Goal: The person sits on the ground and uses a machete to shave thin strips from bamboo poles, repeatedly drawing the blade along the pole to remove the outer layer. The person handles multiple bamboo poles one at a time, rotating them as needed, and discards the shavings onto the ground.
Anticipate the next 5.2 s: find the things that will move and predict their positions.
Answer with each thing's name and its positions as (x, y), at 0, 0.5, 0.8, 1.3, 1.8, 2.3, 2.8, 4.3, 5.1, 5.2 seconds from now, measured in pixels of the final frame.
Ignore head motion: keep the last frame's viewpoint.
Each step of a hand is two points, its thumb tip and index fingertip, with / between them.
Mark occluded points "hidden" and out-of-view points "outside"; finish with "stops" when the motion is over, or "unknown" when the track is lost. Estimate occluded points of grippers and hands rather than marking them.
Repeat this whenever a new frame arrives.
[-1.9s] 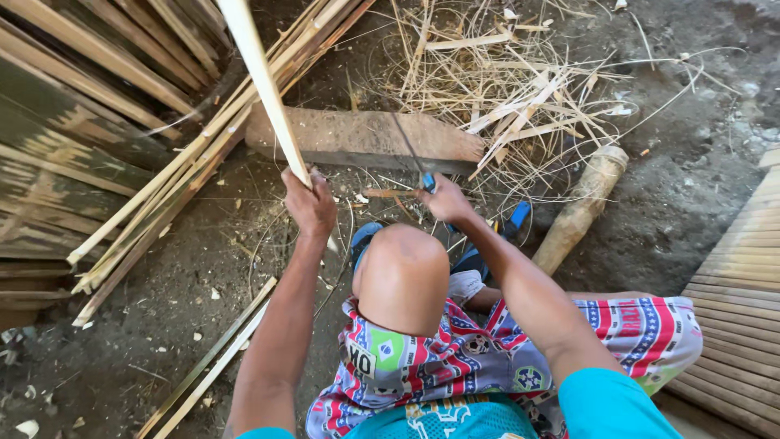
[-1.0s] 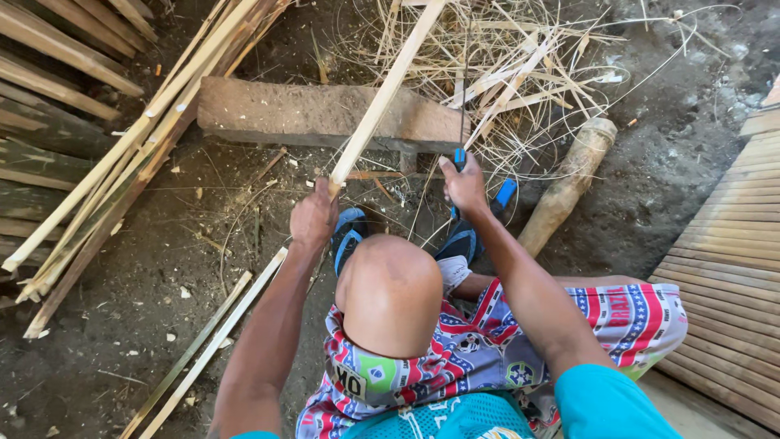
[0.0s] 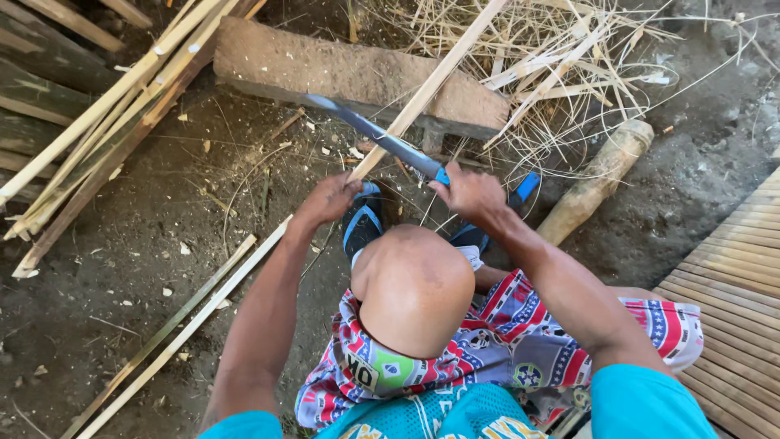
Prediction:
machete with blue handle: (384, 139) (482, 70) (374, 161) (380, 147) (434, 99) (511, 60) (406, 121) (459, 65) (445, 65) (440, 68)
long pale bamboo strip: (414, 107) (408, 112) (405, 115) (403, 124) (387, 128) (374, 154) (381, 139) (372, 135) (367, 135) (379, 125)
left hand: (357, 183)/(356, 191) (346, 192)/(344, 199) (350, 188)/(345, 194) (355, 183)/(348, 179) (344, 186)/(344, 183) (314, 210)/(309, 200) (348, 184)/(337, 184) (333, 204)/(326, 207) (334, 199)/(325, 203) (356, 173)/(344, 177)
right hand: (429, 187)/(452, 177) (493, 132)/(515, 132) (448, 180)/(467, 171) (431, 191)/(453, 183) (458, 164)/(481, 149) (515, 117)/(537, 119) (437, 181)/(457, 175) (476, 134)/(496, 138) (476, 122)/(498, 119) (472, 122)/(494, 120)

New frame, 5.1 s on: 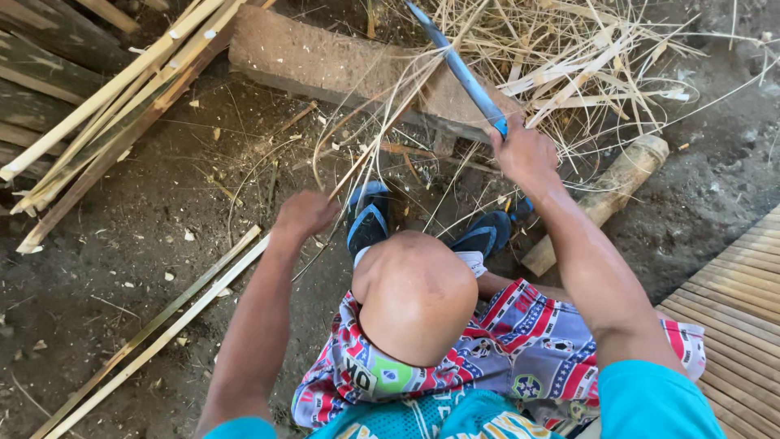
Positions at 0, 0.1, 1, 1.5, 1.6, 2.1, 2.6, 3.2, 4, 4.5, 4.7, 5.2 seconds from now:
machete with blue handle: (462, 73) (456, 77) (415, 118) (414, 116) (370, 157) (438, 172) (416, 108) (377, 147) (387, 155) (497, 70) (461, 84) (453, 86)
long pale bamboo strip: (378, 139) (390, 129) (344, 171) (345, 169) (342, 168) (347, 164) (345, 159) (366, 160) (360, 176) (362, 164) (390, 133) (362, 173)
left hand: (341, 201)/(331, 204) (364, 176)/(351, 179) (335, 197)/(323, 192) (333, 190)/(325, 185) (335, 189)/(331, 193) (332, 182)/(300, 145) (333, 191)/(334, 197) (352, 180)/(351, 186) (343, 193)/(339, 193) (350, 191)/(344, 176) (376, 154)/(375, 141) (355, 189)/(351, 169)
right hand: (489, 134)/(511, 131) (486, 134)/(507, 132) (448, 171)/(472, 166) (458, 169)/(478, 163) (429, 201)/(448, 190) (487, 213)/(503, 200) (448, 171)/(472, 164) (452, 170)/(469, 160) (437, 200)/(458, 192) (519, 132)/(537, 133) (485, 148)/(505, 148) (489, 143)/(509, 140)

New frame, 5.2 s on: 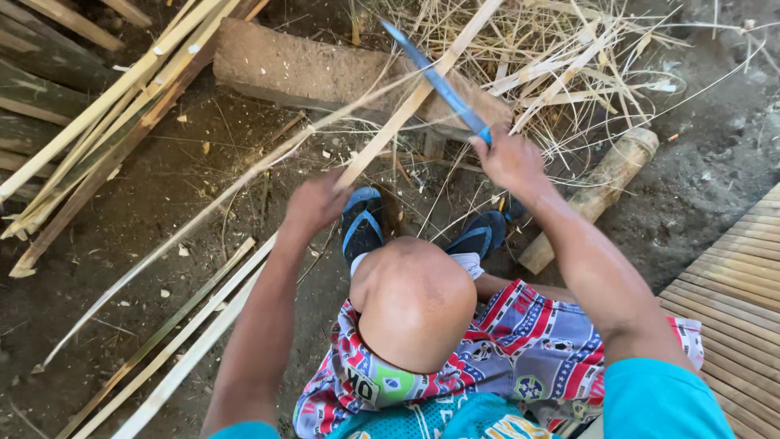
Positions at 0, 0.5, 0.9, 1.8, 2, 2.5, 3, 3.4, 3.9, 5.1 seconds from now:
machete with blue handle: (439, 83) (378, 146) (389, 160) (402, 151) (537, 61) (444, 104) (467, 89) (442, 88) (458, 95) (484, 72)
long pale bamboo strip: (351, 174) (378, 150) (352, 176) (351, 199) (336, 205) (356, 185) (341, 189) (351, 184) (336, 219) (341, 196)
left hand: (345, 191)/(341, 172) (360, 174)/(365, 169) (336, 205)/(335, 198) (340, 211)/(336, 211) (325, 225)/(322, 211) (351, 199)/(341, 186) (333, 207)/(335, 197) (348, 198)/(350, 201) (321, 239)/(322, 244) (340, 217)/(323, 210)
right hand: (478, 140)/(498, 135) (454, 172)/(477, 165) (464, 181)/(483, 168) (474, 179)/(493, 167) (543, 130)/(565, 137) (464, 170)/(486, 165) (493, 157)/(513, 157) (457, 164)/(478, 163) (485, 159)/(502, 157) (509, 132)/(526, 136)

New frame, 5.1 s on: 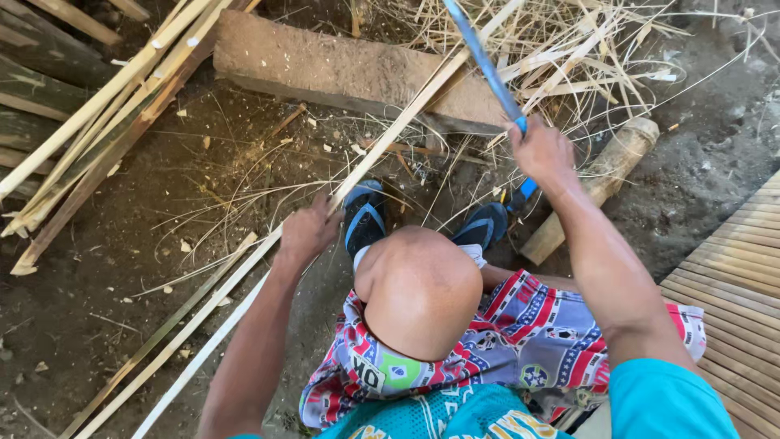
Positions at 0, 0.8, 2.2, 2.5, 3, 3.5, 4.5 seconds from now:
machete with blue handle: (485, 66) (469, 78) (398, 125) (531, 55) (387, 164) (506, 71) (385, 150)
long pale bamboo strip: (342, 191) (367, 163) (357, 172) (342, 188) (363, 189) (345, 201) (359, 181)
left hand: (341, 213)/(324, 205) (365, 184)/(353, 165) (355, 186)/(351, 188) (334, 209)/(329, 209) (362, 198)/(360, 198) (337, 217)/(332, 217) (346, 201)/(345, 191)
right hand: (510, 126)/(527, 130) (494, 145)/(512, 144) (439, 186)/(457, 182) (526, 116)/(541, 120) (448, 197)/(466, 186) (511, 146)/(534, 145) (441, 192)/(461, 184)

